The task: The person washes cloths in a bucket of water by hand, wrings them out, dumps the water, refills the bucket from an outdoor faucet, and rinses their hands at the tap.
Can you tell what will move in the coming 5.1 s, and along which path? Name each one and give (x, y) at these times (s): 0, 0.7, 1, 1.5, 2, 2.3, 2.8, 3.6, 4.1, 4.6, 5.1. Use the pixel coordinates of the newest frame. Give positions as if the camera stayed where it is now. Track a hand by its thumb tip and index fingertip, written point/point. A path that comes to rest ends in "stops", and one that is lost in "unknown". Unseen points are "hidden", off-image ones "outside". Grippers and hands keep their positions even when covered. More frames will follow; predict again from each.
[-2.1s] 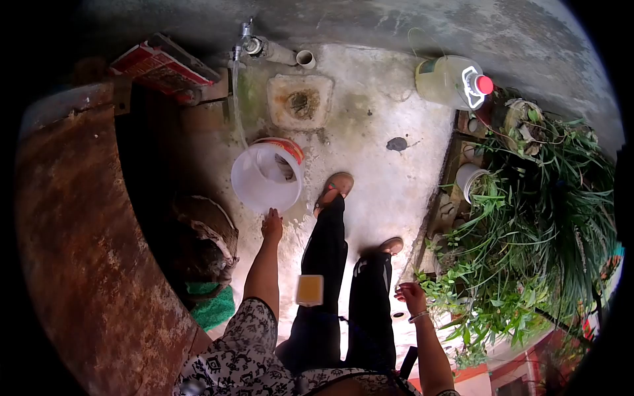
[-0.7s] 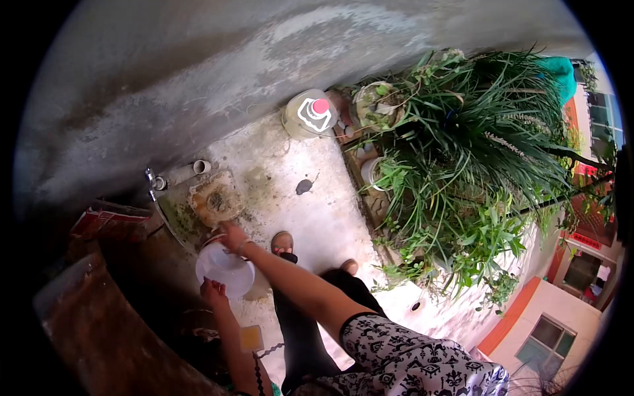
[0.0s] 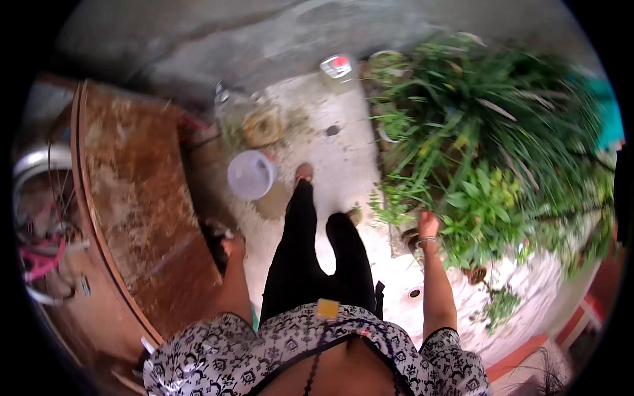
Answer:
left hand: (237, 245)/(232, 241) (252, 144)/(247, 137) (313, 139)/(311, 128) (319, 151)/(318, 139) (299, 149)/(297, 137) (271, 137)/(269, 125) (266, 138)/(265, 128) (274, 138)/(270, 131) (280, 129)/(276, 129) (276, 127)/(275, 130) (273, 129)/(269, 136)
right hand: (423, 211)/(421, 215) (391, 311)/(390, 312) (380, 297)/(377, 299) (384, 289)/(381, 291) (381, 301)/(384, 301) (386, 296)/(387, 298) (398, 297)/(397, 299) (393, 293)/(393, 294) (395, 291)/(395, 293) (391, 292)/(392, 294) (389, 297)/(389, 297)

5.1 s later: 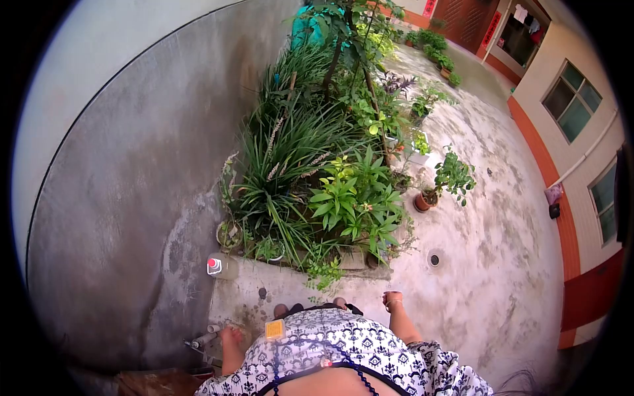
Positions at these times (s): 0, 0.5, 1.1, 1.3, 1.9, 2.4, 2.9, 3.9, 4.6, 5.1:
left hand: (229, 326)/(232, 330) (214, 303)/(214, 304) (205, 279)/(204, 278) (215, 309)/(215, 308) (238, 336)/(240, 336) (247, 343)/(250, 344) (243, 324)/(244, 324) (242, 320)/(243, 320) (238, 319)/(239, 319) (247, 324)/(242, 325)
right hand: (385, 293)/(384, 293) (383, 290)/(385, 290) (346, 240)/(345, 239) (360, 258)/(359, 257) (373, 282)/(374, 282) (378, 295)/(378, 295) (371, 286)/(370, 286) (374, 294)/(374, 295) (376, 299)/(375, 300) (377, 301)/(376, 303)

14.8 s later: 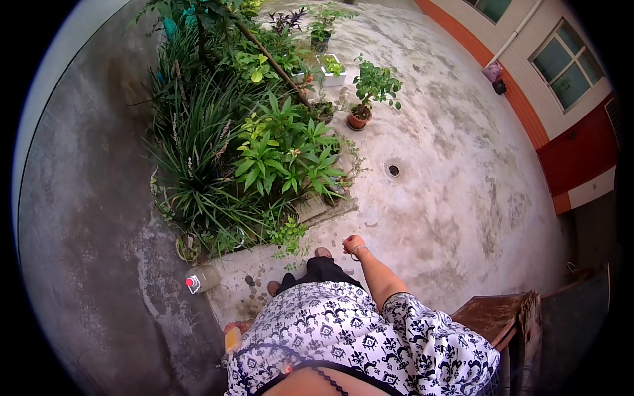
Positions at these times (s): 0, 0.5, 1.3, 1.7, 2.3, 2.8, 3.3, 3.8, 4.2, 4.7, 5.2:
translucent white plastic bucket: hidden (282, 345) (282, 345) (282, 345) (282, 345) (281, 346) (282, 345) (245, 322) (231, 261) (275, 219) (349, 207)
wet gray cloth: hidden hidden (283, 336) (283, 336) (283, 336) (283, 336) (282, 337) (249, 315) (244, 262) (282, 219) (326, 221)
left hand: (237, 325)/(234, 324) (240, 324)/(235, 325) (304, 358)/(304, 358) (235, 366)/(237, 370) (214, 366)/(216, 370) (291, 353)/(298, 351) (298, 334)/(297, 333) (269, 337)/(267, 340) (244, 296)/(237, 291) (258, 251)/(255, 241) (319, 224)/(316, 216)
right hand: (343, 242)/(344, 244) (345, 242)/(346, 242) (288, 235)/(291, 234) (268, 279)/(269, 278) (270, 282)/(272, 282) (274, 277)/(275, 277) (285, 267)/(286, 267) (249, 291)/(245, 292) (250, 264)/(246, 262) (275, 215)/(280, 210) (319, 213)/(317, 211)

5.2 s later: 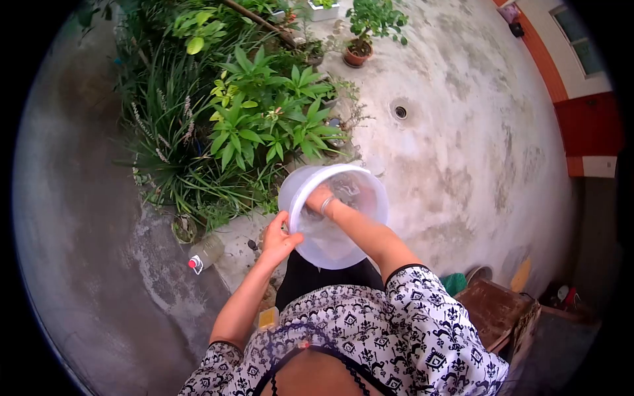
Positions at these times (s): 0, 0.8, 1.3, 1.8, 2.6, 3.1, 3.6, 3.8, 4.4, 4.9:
translucent white plastic bucket: (334, 216) (380, 163) (385, 178) (375, 175) (408, 183) (438, 169) (425, 128) (414, 121) (389, 126) (391, 126)
wet gray cloth: (315, 203) (368, 206) (374, 184) (345, 193) (402, 157) (433, 174) (427, 122) (415, 114) (386, 118) (385, 126)
left hand: (298, 236)/(294, 224) (354, 170)/(351, 162) (358, 177)/(357, 168) (352, 180)/(350, 172) (395, 178)/(392, 169) (443, 154)/(440, 148) (425, 123)/(420, 121) (412, 119)/(407, 118) (395, 129)/(385, 129) (400, 131)/(398, 129)
right hand: (306, 197)/(303, 193) (377, 199)/(376, 205) (373, 181)/(374, 177) (352, 198)/(349, 192) (414, 155)/(415, 158) (432, 176)/(433, 174) (436, 125)/(438, 128) (424, 121)/(426, 123) (396, 124)/(395, 123) (383, 130)/(381, 124)

